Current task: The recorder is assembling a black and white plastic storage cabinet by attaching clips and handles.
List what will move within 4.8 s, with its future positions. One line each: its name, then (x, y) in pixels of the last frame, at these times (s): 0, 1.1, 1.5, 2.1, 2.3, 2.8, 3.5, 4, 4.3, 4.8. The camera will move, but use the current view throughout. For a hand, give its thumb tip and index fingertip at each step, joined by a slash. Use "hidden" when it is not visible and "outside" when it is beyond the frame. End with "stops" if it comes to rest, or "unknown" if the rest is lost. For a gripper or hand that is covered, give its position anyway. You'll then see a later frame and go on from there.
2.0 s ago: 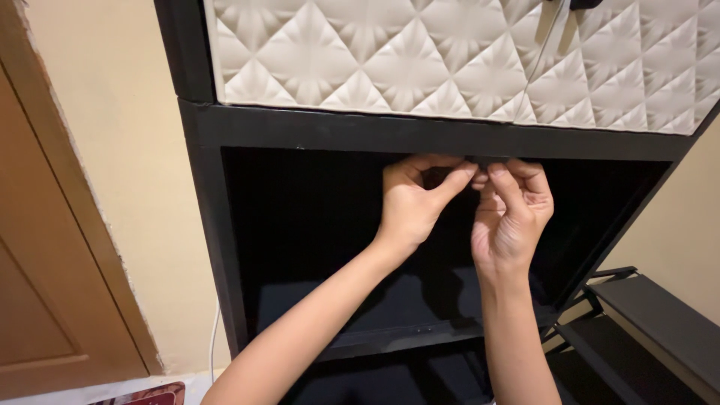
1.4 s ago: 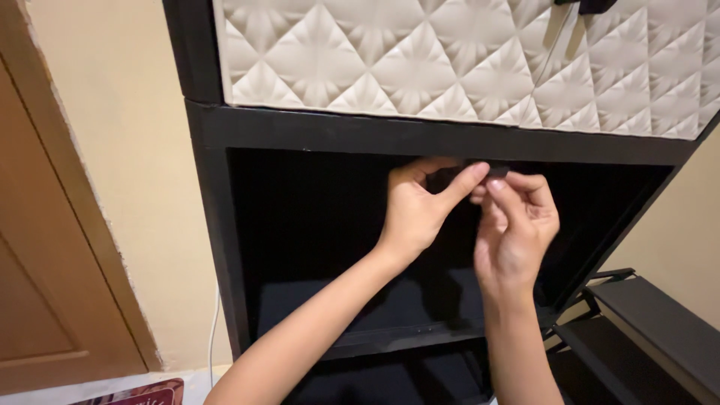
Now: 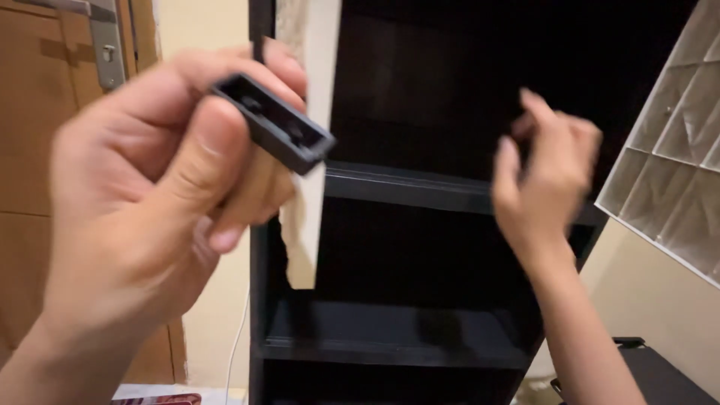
black rectangular plastic clip: (273, 121) (168, 232) (472, 168) (463, 141) (462, 139) (452, 131) (448, 133) (447, 139) stops
white quilted cabinet door with black handle: (306, 141) (220, 155) (354, 92) (361, 85) (359, 82) (352, 86) (343, 91) (343, 92) (336, 84) (331, 88)
white quilted cabinet door with black handle: (673, 158) (673, 158) (673, 158) (702, 138) (610, 108) (560, 93) stops
left hand: (222, 110)/(289, 109) (84, 220)/(198, 215) (461, 164)/(467, 155) (460, 135)/(461, 128) (457, 135)/(458, 126) (456, 139)/(453, 126) (452, 135)/(445, 123) stops
right hand: (524, 152)/(543, 111) (486, 74)/(512, 0) (683, 214)/(697, 206) outside (605, 116)/(627, 108) (467, 115)/(495, 113) (471, 111)/(491, 115) (480, 102)/(487, 110) (477, 96)/(484, 106) (478, 94)/(487, 105)

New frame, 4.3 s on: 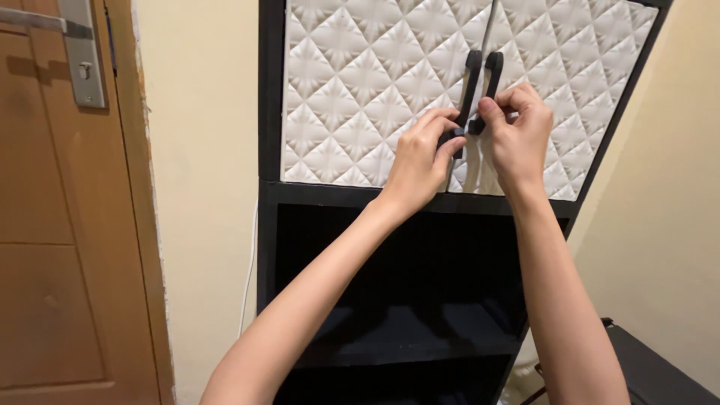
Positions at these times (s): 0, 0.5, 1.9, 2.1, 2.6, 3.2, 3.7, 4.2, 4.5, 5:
black rectangular plastic clip: (457, 137) (458, 140) (434, 183) (429, 204) (434, 257) (441, 245) (449, 223) (456, 226) stops
black rectangular plastic clip: hidden hidden hidden hidden hidden (401, 255) (411, 234) stops
white quilted cabinet door with black handle: (377, 90) (377, 94) (374, 160) stops
white quilted cabinet door with black handle: (557, 96) (558, 97) (562, 113) (510, 167) stops
left hand: (461, 140)/(456, 128) (462, 141)/(457, 128) (445, 190)/(437, 178) (438, 210)/(431, 200) (436, 267)/(436, 249) (432, 254)/(424, 240) (439, 231)/(431, 223) (444, 231)/(440, 227) stops
right hand: (483, 100)/(488, 109) (483, 97)/(490, 108) (488, 125)/(492, 124) (493, 138)/(499, 134) (455, 264)/(455, 251) (447, 256)/(448, 247) (453, 228)/(456, 218) (460, 229)/(461, 216) (458, 231)/(466, 220) (455, 232)/(466, 228)

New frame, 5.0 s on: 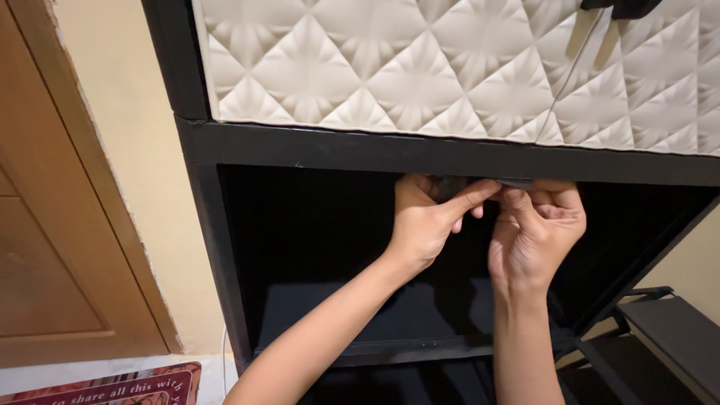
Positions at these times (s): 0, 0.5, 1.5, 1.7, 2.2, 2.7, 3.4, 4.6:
black rectangular plastic clip: (514, 183) (514, 185) (510, 183) (510, 182) (519, 180) (517, 181) (501, 206) hidden
black rectangular plastic clip: (447, 187) (447, 187) (445, 186) (443, 188) (444, 189) (445, 195) (440, 219) (424, 217)
left hand: (493, 189)/(491, 184) (491, 189)/(489, 184) (489, 186)/(484, 184) (492, 192)/(475, 191) (511, 181)/(494, 169) (508, 182)/(492, 167) (494, 204)/(469, 220) (460, 204)/(447, 210)
right hand: (511, 187)/(530, 181) (515, 184)/(536, 190) (514, 178)/(535, 192) (513, 178)/(536, 194) (502, 175)/(532, 165) (497, 174)/(521, 158) (490, 199)/(493, 196) (471, 200)/(465, 209)

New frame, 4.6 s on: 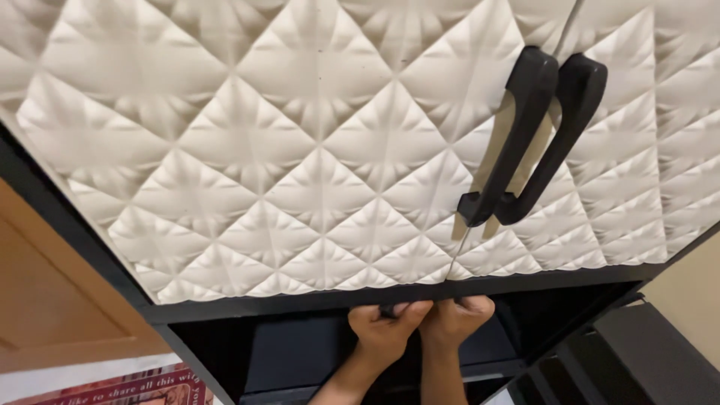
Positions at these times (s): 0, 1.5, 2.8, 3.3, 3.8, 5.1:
black rectangular plastic clip: (387, 311) (372, 296) hidden hidden hidden hidden
left hand: (426, 298)/(411, 304) (412, 283)/(397, 293) (403, 288)/(403, 285) (409, 276)/(410, 278) (408, 282)/(409, 282) (397, 273)/(398, 269)
right hand: (443, 277)/(436, 285) (440, 285)/(438, 278) (438, 292)/(437, 284) (440, 286)/(441, 284) (433, 283)/(444, 286) (404, 279)/(415, 288)

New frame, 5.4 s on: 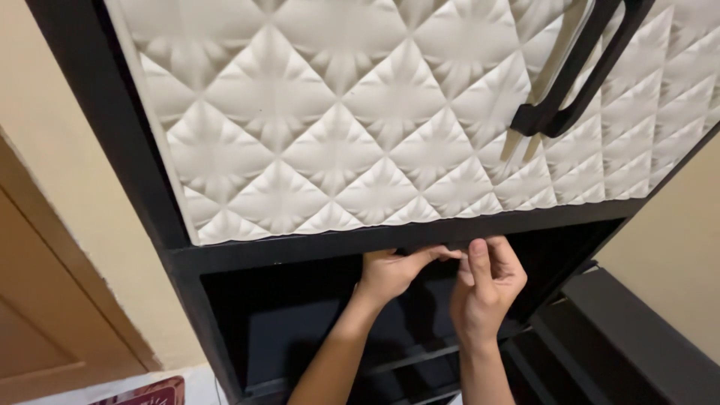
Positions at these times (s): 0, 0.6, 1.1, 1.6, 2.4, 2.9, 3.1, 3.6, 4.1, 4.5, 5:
black rectangular plastic clip: (458, 246) (466, 246) (456, 255) (459, 279) (474, 263) (478, 244) (483, 240) (486, 231) (482, 234) (486, 238) (494, 239)
black rectangular plastic clip: hidden (419, 267) hidden hidden (397, 289) (446, 254) (438, 239) (430, 225) (431, 233) (428, 235) (425, 244)
left hand: (445, 248)/(447, 242) (457, 257)/(444, 250) (413, 349)/(402, 337) (396, 353)/(379, 345) (422, 279)/(428, 275) (471, 255)/(467, 242) (477, 251)/(469, 233) (472, 240)/(466, 231) (471, 242)/(471, 230) (470, 241)/(460, 237) (477, 251)/(469, 247)
right hand: (480, 243)/(474, 241) (482, 246)/(481, 235) (457, 258)/(488, 248) (449, 281)/(457, 274) (466, 265)/(477, 251) (480, 252)/(488, 246) (492, 243)/(502, 242) (502, 241)/(496, 238) (496, 236)/(488, 240) (491, 240)/(492, 245) (494, 233)/(513, 225)

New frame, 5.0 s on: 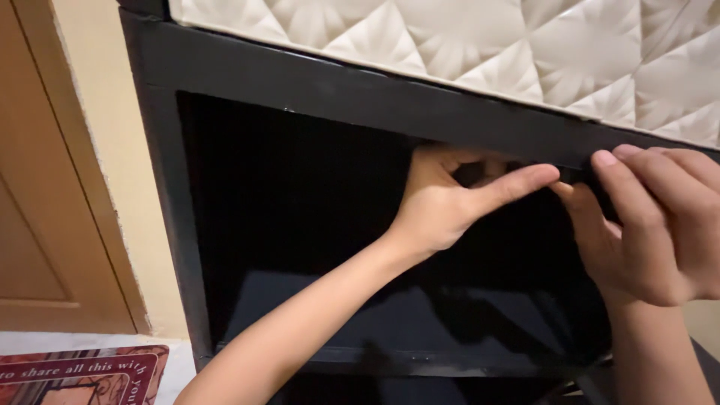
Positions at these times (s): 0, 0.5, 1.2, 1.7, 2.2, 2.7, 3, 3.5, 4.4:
black rectangular plastic clip: (571, 175) (553, 175) (556, 175) (551, 177) (550, 177) (547, 177) (559, 184) (540, 207) (555, 187)
black rectangular plastic clip: (468, 174) (468, 184) (470, 182) (467, 183) (465, 183) (466, 187) (476, 194) (496, 231) (471, 210)
left hand: (546, 183)/(531, 184) (536, 175)/(518, 195) (539, 173)/(524, 189) (535, 174)/(525, 186) (527, 175)/(515, 178) (527, 176)/(510, 194) (542, 186)/(525, 195) (549, 221)/(513, 206) (532, 196)/(520, 174)
right hand: (568, 175)/(604, 159) (563, 169)/(588, 155) (559, 168)/(591, 154) (558, 169)/(583, 153) (559, 171)/(583, 154) (577, 159)/(578, 154) (570, 180)/(581, 183) (554, 222)/(564, 211) (559, 200)/(556, 196)

